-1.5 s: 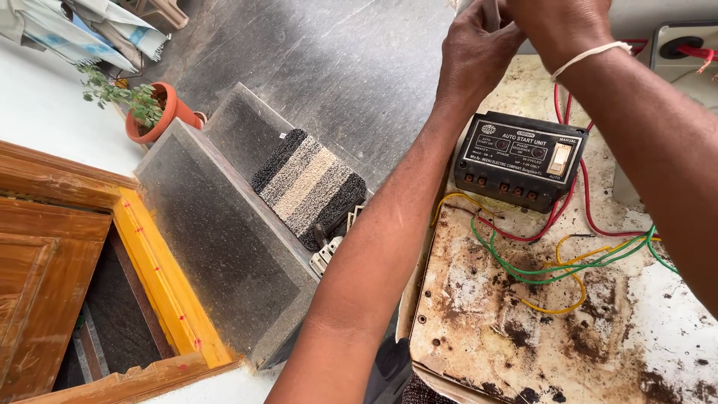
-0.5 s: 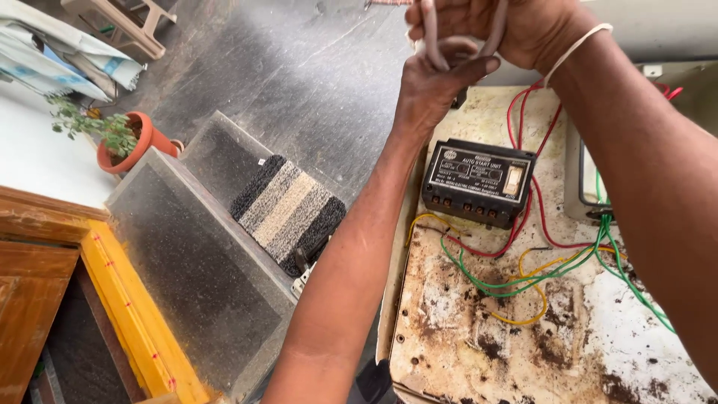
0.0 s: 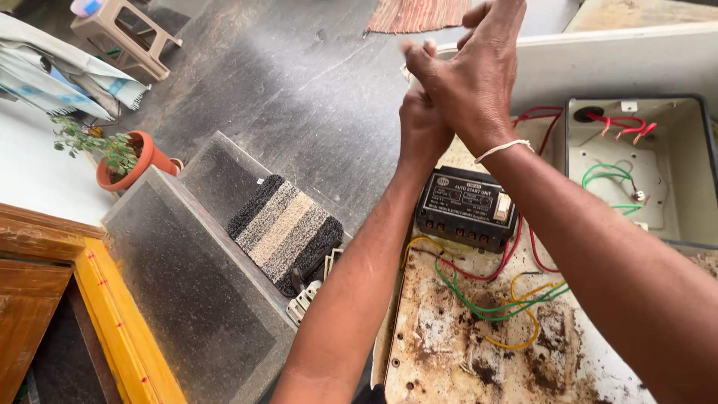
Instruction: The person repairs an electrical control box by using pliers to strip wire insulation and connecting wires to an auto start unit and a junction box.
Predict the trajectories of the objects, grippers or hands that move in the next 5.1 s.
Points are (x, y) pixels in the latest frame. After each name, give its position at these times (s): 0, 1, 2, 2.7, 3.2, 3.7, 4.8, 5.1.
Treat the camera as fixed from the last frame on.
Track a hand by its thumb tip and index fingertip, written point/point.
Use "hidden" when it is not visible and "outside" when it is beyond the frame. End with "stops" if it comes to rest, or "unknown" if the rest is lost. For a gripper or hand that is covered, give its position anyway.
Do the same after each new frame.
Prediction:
pliers with pale pink handles: (435, 90) (450, 85) (452, 93) (448, 74) (442, 101) (430, 90) (430, 97) (444, 86)
left hand: (464, 86)/(463, 88) (488, 83)/(458, 67) (490, 96)/(454, 74) (466, 84)/(444, 56) (481, 101)/(452, 79) (473, 96)/(422, 39) (468, 99)/(423, 68) (452, 75)/(448, 69)
right hand: (409, 49)/(471, 7) (424, 29)/(453, 12) (455, 47)/(418, 12) (429, 65)/outside (454, 49)/(429, 0) (395, 56)/outside (402, 49)/(453, 12) (427, 63)/outside

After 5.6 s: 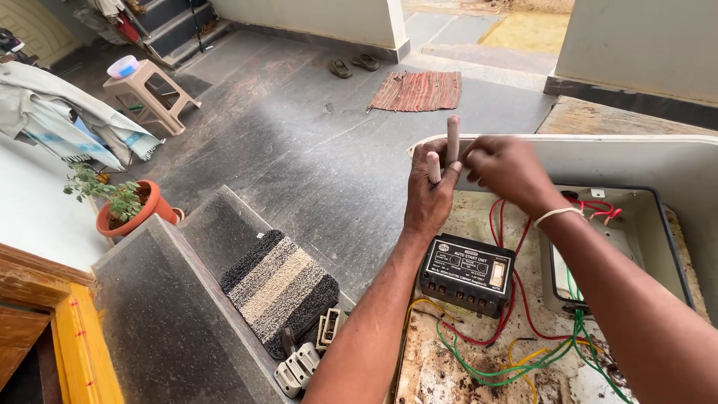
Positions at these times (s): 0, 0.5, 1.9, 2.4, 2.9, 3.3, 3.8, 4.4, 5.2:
pliers with pale pink handles: (445, 168) (433, 170) (440, 166) (511, 193) (579, 255) (653, 360) outside outside outside
left hand: (460, 166)/(457, 150) (444, 157)/(441, 145) (452, 156)/(452, 141) (525, 192)/(530, 190) (603, 264)/(602, 224) (667, 382)/(666, 351) outside outside outside
right hand: (474, 142)/(465, 148) (454, 206)/(460, 206) (466, 192)/(460, 171) (503, 184)/(483, 166) (561, 225)/(540, 225) (636, 330)/(624, 321) outside outside outside

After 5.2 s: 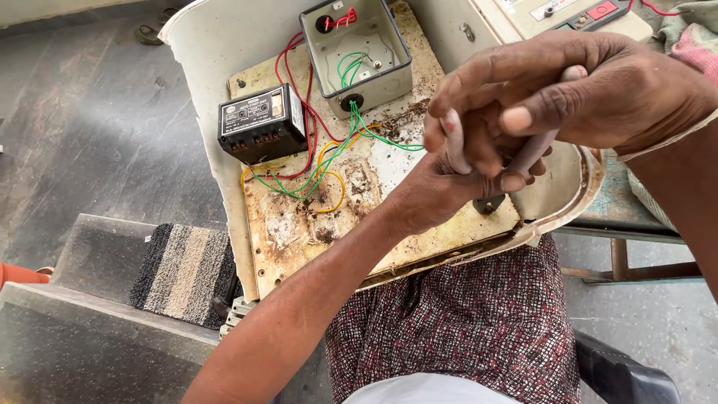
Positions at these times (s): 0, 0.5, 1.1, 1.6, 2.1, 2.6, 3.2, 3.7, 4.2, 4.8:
pliers with pale pink handles: (494, 159) (507, 169) (496, 156) (497, 158) (505, 125) (506, 167) (511, 125) (509, 164) (507, 129) (509, 159)
left hand: (511, 174)/(528, 146) (543, 191)/(531, 178) (535, 183)/(511, 145) (530, 167)/(541, 136) (551, 195)/(530, 128) (536, 174)/(519, 126) (553, 190)/(536, 141) (537, 185)/(541, 143) (538, 178)/(527, 136) (538, 167)/(552, 144)
right hand: (518, 124)/(443, 114) (559, 107)/(445, 124) (514, 133)/(456, 37) (516, 103)/(447, 102) (476, 121)/(487, 19) (547, 140)/(465, 96) (483, 134)/(514, 25) (538, 75)/(464, 96) (461, 114)/(528, 5) (534, 64)/(454, 69)

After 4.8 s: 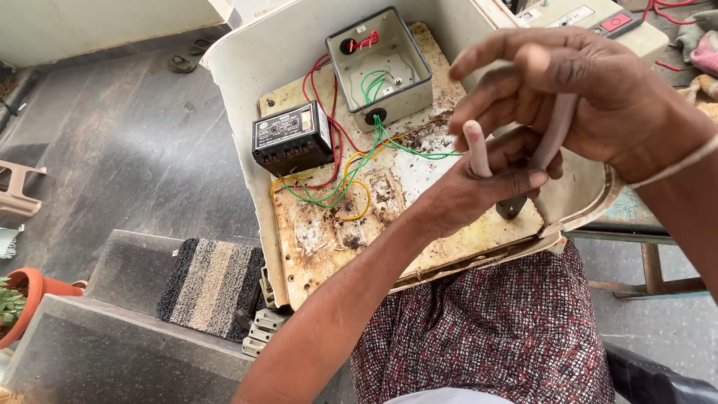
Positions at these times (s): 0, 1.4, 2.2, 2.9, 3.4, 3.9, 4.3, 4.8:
pliers with pale pink handles: (514, 168) (525, 150) (514, 179) (508, 185) (515, 155) (510, 174) (503, 161) (517, 166)
left hand: (544, 176)/(557, 156) (541, 194)/(546, 181) (539, 190)/(546, 159) (543, 204)/(549, 178) (549, 190)/(541, 178) (548, 192)/(555, 169) (545, 178)/(537, 176) (556, 194)/(525, 181)
right hand: (528, 82)/(459, 89) (472, 135)/(518, 43) (524, 152)/(458, 133) (542, 172)/(463, 124) (457, 168)/(532, 43) (515, 165)/(460, 139) (467, 142)/(536, 38) (524, 143)/(473, 62)

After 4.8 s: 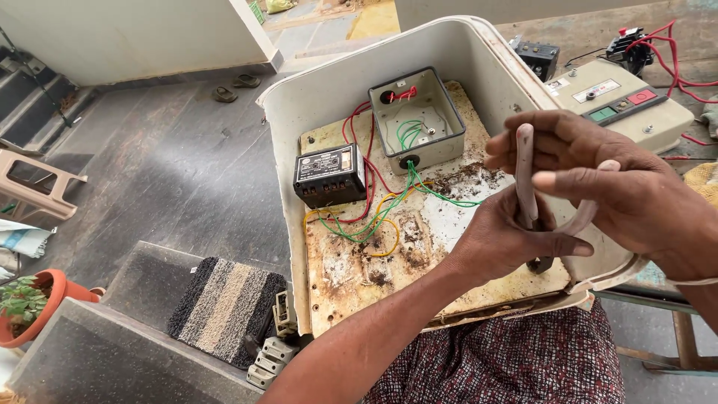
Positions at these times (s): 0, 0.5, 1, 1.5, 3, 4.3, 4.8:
pliers with pale pink handles: (545, 220) (544, 216) (549, 221) (543, 217) (303, 109) (300, 123) (303, 126)
left hand: (582, 250)/(551, 234) (570, 226)/(575, 232) (574, 257)/(562, 220) (567, 231)/(567, 227) (308, 104)/(307, 92) (303, 122)/(303, 116) (311, 122)/(314, 123)
right hand: (556, 200)/(511, 124) (546, 157)/(517, 148) (572, 236)/(514, 125) (526, 186)/(526, 138) (289, 88)/(256, 43) (290, 93)/(261, 75) (288, 82)/(274, 88)

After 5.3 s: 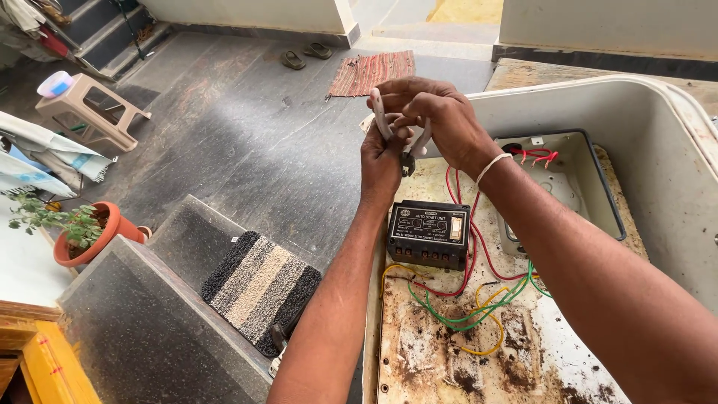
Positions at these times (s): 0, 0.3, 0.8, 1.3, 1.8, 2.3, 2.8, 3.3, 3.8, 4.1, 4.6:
left hand: (405, 127)/(407, 118) (406, 127)/(410, 118) (410, 132)/(408, 120) (422, 135)/(423, 126) (415, 129)/(418, 120) (411, 125)/(414, 114) (410, 124)/(415, 114) (412, 123)/(417, 119) (409, 117)/(415, 119) stops
right hand: (410, 108)/(377, 96) (408, 107)/(378, 96) (393, 95)/(375, 100) (426, 67)/(405, 102) (431, 167)/(422, 162) (419, 184)/(411, 171) (415, 175)/(409, 171) (418, 177)/(412, 171) (407, 184)/(416, 177) (409, 182)/(415, 173) (411, 181)/(418, 178)

